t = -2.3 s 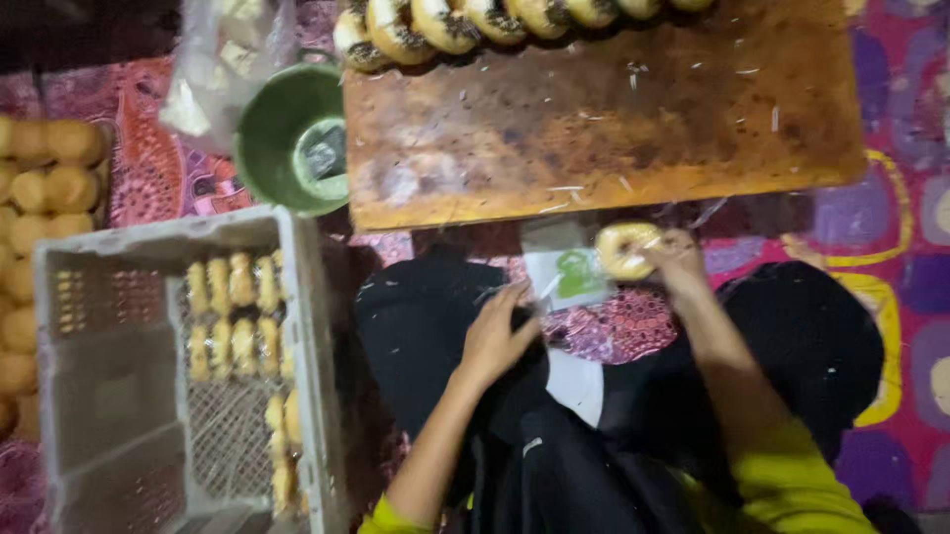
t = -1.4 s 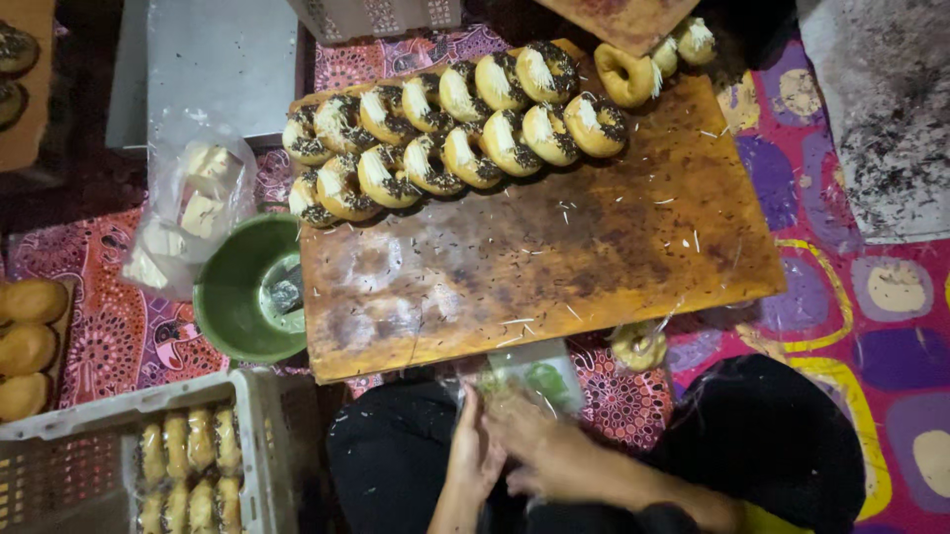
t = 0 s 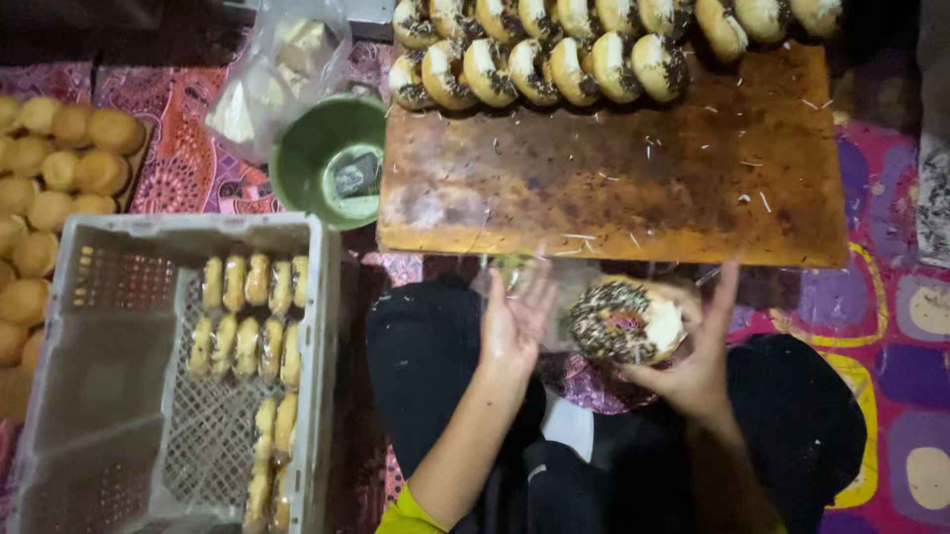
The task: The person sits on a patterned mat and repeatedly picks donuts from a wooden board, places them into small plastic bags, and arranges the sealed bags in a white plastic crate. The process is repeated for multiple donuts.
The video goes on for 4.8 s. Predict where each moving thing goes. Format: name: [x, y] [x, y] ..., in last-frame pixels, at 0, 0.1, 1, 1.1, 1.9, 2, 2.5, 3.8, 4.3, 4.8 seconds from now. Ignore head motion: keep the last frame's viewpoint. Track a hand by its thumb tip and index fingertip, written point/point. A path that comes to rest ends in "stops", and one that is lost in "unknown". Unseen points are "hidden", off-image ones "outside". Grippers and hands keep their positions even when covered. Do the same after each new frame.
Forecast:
sprinkled donut: [626, 322] [586, 313] [571, 310] [573, 318] [579, 505] [569, 476] [460, 355] [677, 295] stops
small clear bag with green logo: [522, 289] [525, 287] [565, 303] [566, 306] [585, 502] [572, 475] [463, 354] [677, 295] stops
small clear bag with green logo: hidden hidden hidden hidden hidden hidden hidden [562, 319] [532, 318] [440, 309]
left hand: [493, 273]/[522, 257] [514, 289]/[530, 271] [550, 319]/[568, 310] [556, 335]/[545, 307] [573, 482]/[598, 476] [568, 471]/[599, 450] [416, 376]/[411, 366] [549, 330]/[537, 292] [511, 292]/[509, 285] [384, 290]/[412, 276]
right hand: [615, 346]/[735, 251] [576, 355]/[684, 272] [615, 368]/[661, 324] [608, 365]/[625, 341] [623, 434]/[606, 353] [590, 474]/[565, 409] [488, 346]/[484, 338] [558, 290]/[564, 278] [556, 338]/[549, 290] [636, 66]/[737, 32]

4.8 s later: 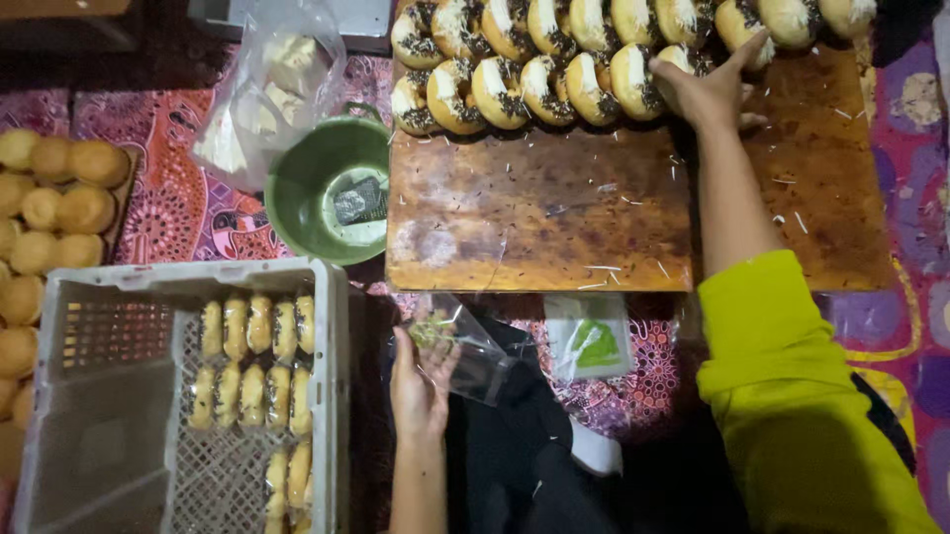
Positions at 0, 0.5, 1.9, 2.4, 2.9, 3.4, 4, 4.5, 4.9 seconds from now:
sprinkled donut: [678, 74] [711, 193] [595, 461] [516, 435] [454, 414] [635, 360] [526, 477] hidden hidden
small clear bag with green logo: [453, 349] [447, 350] [593, 436] [516, 423] [454, 413] [634, 359] [529, 472] hidden hidden
left hand: [390, 331]/[420, 311] [404, 344]/[430, 324] [555, 403]/[573, 393] outside [421, 464]/[421, 457] [597, 375]/[591, 358] [528, 515]/[470, 385] [232, 460]/[134, 452] [437, 361]/[429, 343]
right hand: [661, 69]/[776, 30] [691, 237]/[807, 175] [625, 416]/[616, 393] [642, 504]/[609, 427] [498, 422]/[494, 415] [644, 359]/[641, 345] [642, 440]/[619, 390] [654, 386]/[626, 368] [680, 349]/[680, 324]

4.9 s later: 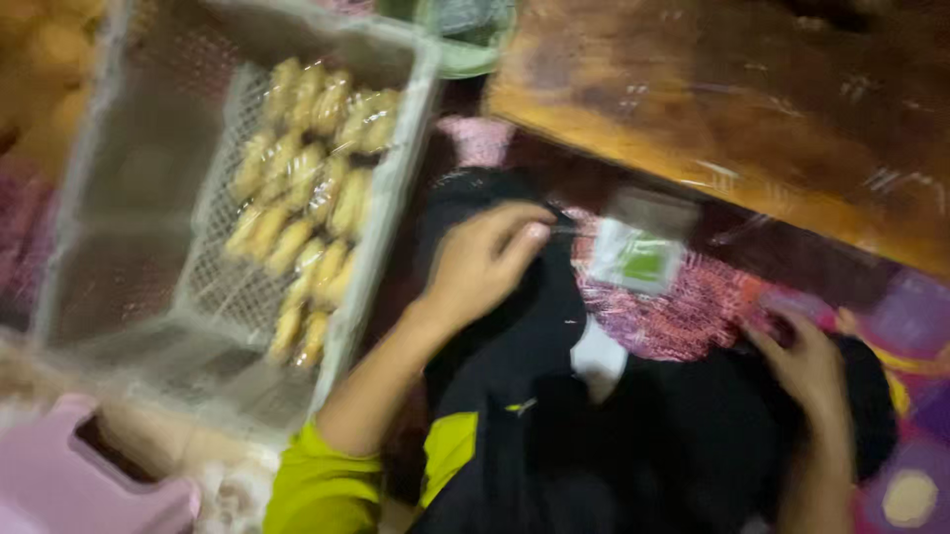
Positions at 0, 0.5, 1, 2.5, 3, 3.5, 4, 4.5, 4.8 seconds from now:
sprinkled donut: [872, 18] [872, 18] [872, 18] [621, 249] [646, 404] [630, 437] [484, 306] [717, 290] [733, 299]
small clear bag with green logo: hidden [649, 285] [421, 214] [614, 245] [651, 421] [627, 446] [484, 306] [718, 290] [733, 299]
left hand: [524, 243]/[518, 224] [623, 279]/[628, 232] [410, 240]/[416, 194] [638, 246]/[631, 229] [652, 378]/[664, 383] [638, 445]/[667, 440] [458, 338]/[452, 332] [614, 293]/[610, 255] [611, 291]/[612, 242]
right hand: [748, 328]/[756, 305] [634, 271]/[649, 276] [771, 151]/[828, 111] [674, 326]/[820, 256] [685, 404]/[681, 369] [627, 442]/[619, 404] [534, 317]/[534, 313] [730, 286]/[745, 295] [625, 256]/[630, 246]

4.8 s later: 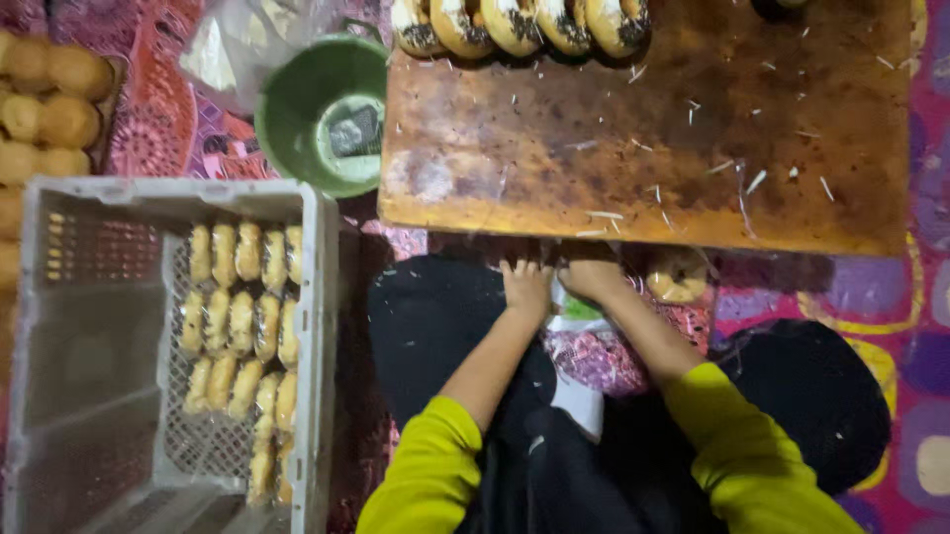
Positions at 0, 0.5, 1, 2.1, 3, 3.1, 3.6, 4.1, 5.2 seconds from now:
sprinkled donut: [617, 22] [617, 22] [640, 119] [549, 291] [604, 478] [617, 525] [503, 369] [526, 353] [686, 284]
small clear bag with green logo: [576, 303] [501, 299] [436, 311] [539, 283] [613, 460] [621, 520] [503, 368] [526, 353] [686, 284]
left hand: [561, 314]/[547, 268] [462, 286]/[488, 275] [393, 296]/[423, 282] [540, 304]/[542, 287] [606, 485]/[621, 472] [624, 521]/[634, 511] [455, 388]/[459, 382] [492, 393]/[485, 366] [370, 296]/[395, 279]
right hand: [565, 277]/[568, 265] [538, 339]/[523, 311] [629, 150]/[697, 43] [590, 377]/[674, 279] [711, 403]/[721, 372] [684, 441]/[679, 400] [545, 352]/[532, 347] [555, 344]/[558, 319] [533, 223]/[554, 164]

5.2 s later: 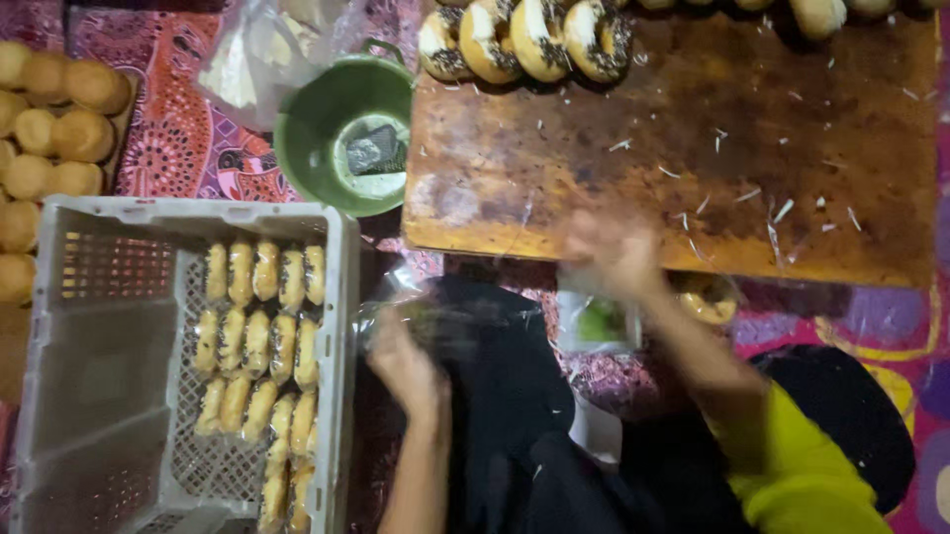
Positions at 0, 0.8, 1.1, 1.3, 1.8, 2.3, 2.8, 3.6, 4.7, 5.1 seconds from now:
sprinkled donut: [598, 39] [650, 156] [592, 347] [572, 351] [585, 403] [563, 494] [547, 475] [728, 300] hidden hidden
small clear bag with green logo: [408, 309] [473, 294] [508, 312] [530, 336] [585, 407] [566, 503] [546, 492] [730, 302] hidden hidden
left hand: [397, 313]/[421, 296] [419, 291]/[440, 261] [456, 296]/[495, 266] [519, 322]/[527, 296] [541, 369]/[530, 345] [566, 499]/[581, 485] [488, 440]/[512, 425] [695, 311]/[675, 297] [244, 466]/[185, 446] [264, 410]/[186, 359]
right hand: [563, 244]/[585, 186] [614, 188]/[739, 114] [595, 386]/[710, 279] [580, 405]/[688, 307] [616, 395]/[610, 379] [666, 418]/[650, 377] [568, 419]/[549, 413] [733, 309]/[746, 311] [669, 358]/[654, 348] [713, 359]/[694, 350]

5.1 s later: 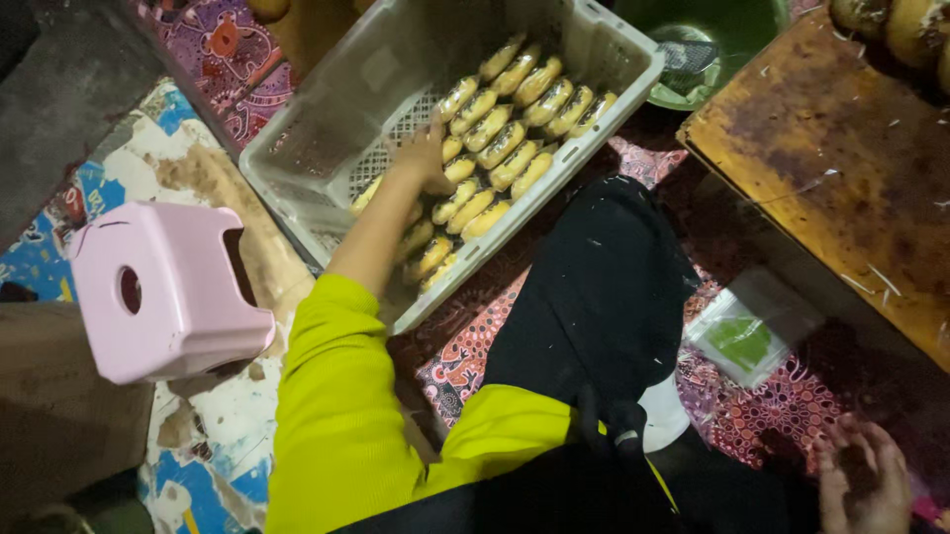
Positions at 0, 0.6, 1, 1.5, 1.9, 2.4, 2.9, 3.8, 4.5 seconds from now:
sprinkled donut: outside outside outside outside outside outside outside [869, 353] [835, 513]
small clear bag with green logo: hidden hidden hidden [748, 330] [716, 271] [660, 166] [758, 176] [852, 362] [823, 498]
left hand: [453, 193]/[432, 111] [451, 184]/[411, 112] [497, 151]/[447, 114] [738, 315]/[756, 285] [736, 275]/[715, 217] [609, 122]/[638, 114] [705, 159]/[758, 154] [869, 334]/[879, 326] [818, 470]/[837, 473]
right hand: [884, 450]/[864, 430] [879, 447]/[859, 436] [894, 475]/[881, 458] [770, 299]/[780, 296] [749, 328]/[763, 288] outside [876, 204]/outside [892, 437]/outside [901, 507]/[936, 481]

